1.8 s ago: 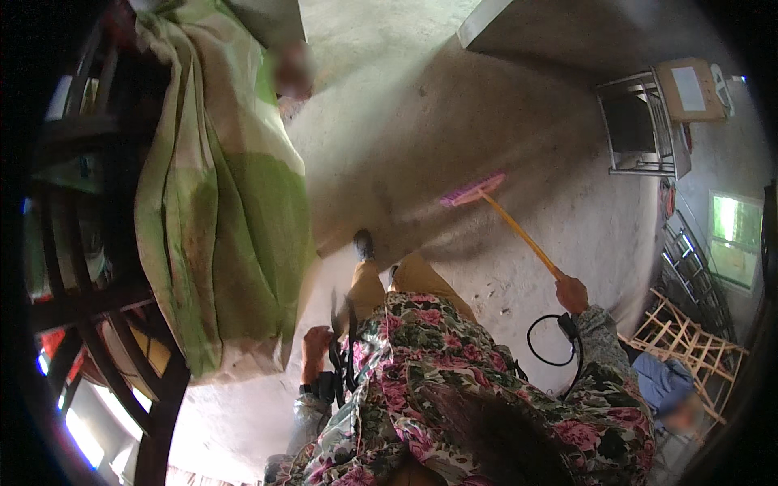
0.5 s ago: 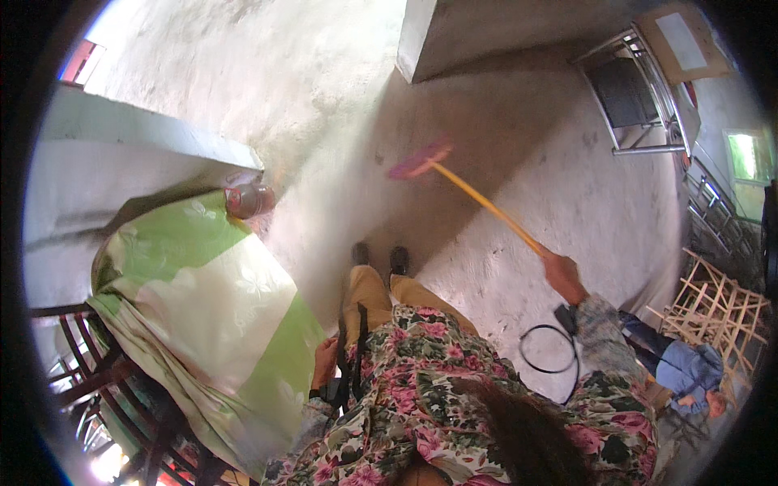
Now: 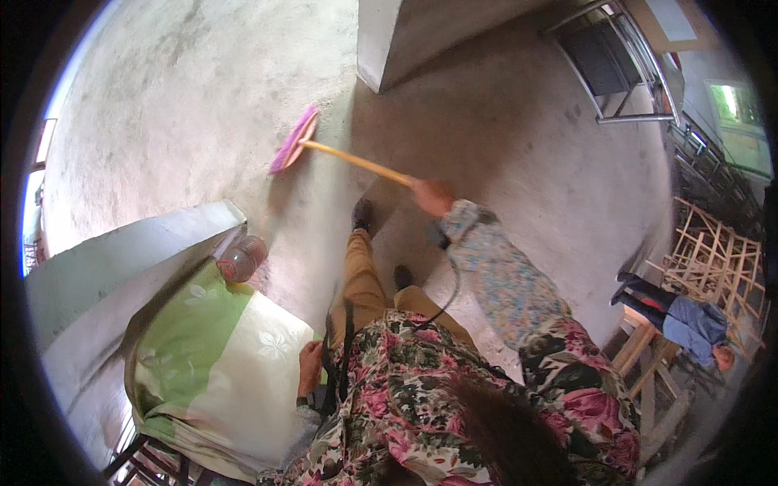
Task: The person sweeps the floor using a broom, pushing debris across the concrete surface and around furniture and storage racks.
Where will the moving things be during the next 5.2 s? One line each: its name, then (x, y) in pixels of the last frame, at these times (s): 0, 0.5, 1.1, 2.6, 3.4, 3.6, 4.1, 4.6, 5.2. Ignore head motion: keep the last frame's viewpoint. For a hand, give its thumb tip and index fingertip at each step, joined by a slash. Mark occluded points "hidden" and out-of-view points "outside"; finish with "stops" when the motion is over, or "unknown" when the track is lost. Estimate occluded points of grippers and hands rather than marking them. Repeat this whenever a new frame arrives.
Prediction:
broom with yellow handle and pink-purple head: (353, 159) (533, 176) (511, 132) (595, 82) (636, 59) (635, 42) (641, 68) (632, 55) (637, 91)
left hand: (321, 342)/(326, 342) (313, 285)/(316, 287) (341, 253)/(342, 255) (464, 73)/(459, 81) (533, 56)/(528, 61) (539, 46)/(535, 51) (520, 49)/(514, 49) (524, 30)/(520, 33) (550, 33)/(547, 35)
right hand: (425, 194)/(415, 181) (580, 237)/(578, 222) (564, 182)/(559, 168) (634, 131)/(631, 120) (666, 114)/(666, 105) (652, 89)/(653, 80) (666, 109)/(664, 105) (649, 92)/(647, 91) (640, 115)/(637, 120)

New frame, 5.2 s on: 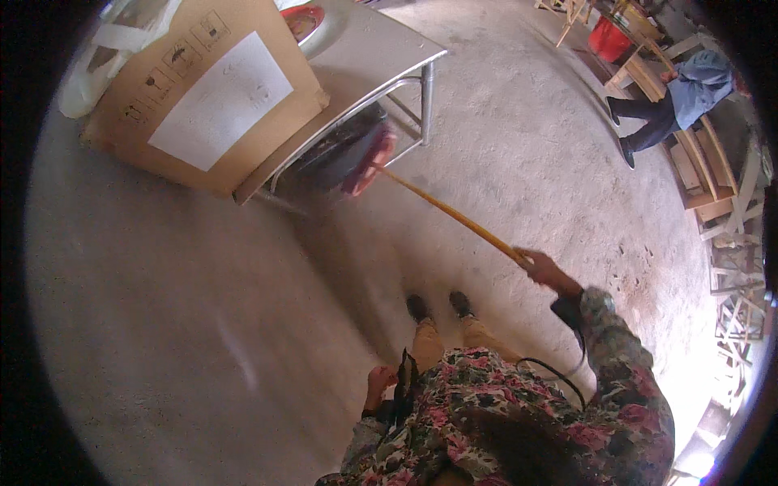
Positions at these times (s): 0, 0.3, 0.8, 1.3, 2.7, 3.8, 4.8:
broom with yellow handle and pink-purple head: (450, 211) (509, 214) (571, 175) (499, 83) (554, 61) outside (444, 34)
left hand: (391, 367)/(393, 368) (445, 281)/(447, 290) (589, 201)/(590, 205) (488, 87)/(490, 90) (562, 66)/(567, 75) (416, 146)/(420, 147) (437, 111)/(445, 116)
right hand: (517, 260)/(516, 251) (561, 313)/(564, 298) (617, 326)/(622, 302) (598, 196)/(584, 170) (671, 183)/(657, 158) (421, 8)/outside (512, 116)/(501, 86)

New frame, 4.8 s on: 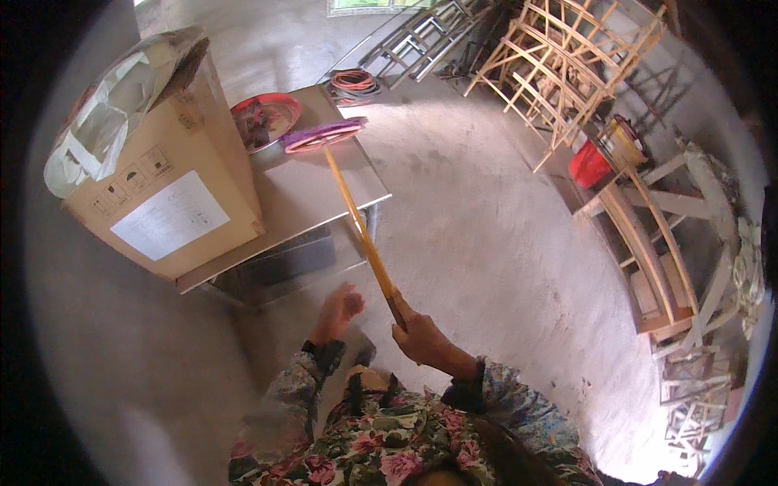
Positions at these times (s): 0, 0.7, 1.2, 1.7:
broom with yellow handle and pink-purple head: (357, 220) (461, 315) (477, 322) (367, 371)
left hand: (345, 286)/(354, 291) (466, 312)/(472, 313) (495, 337)/(497, 337) (387, 378)/(393, 371)
right hand: (399, 328)/(402, 289) (567, 433)/(565, 399) (557, 464)/(567, 432) (534, 445)/(523, 419)

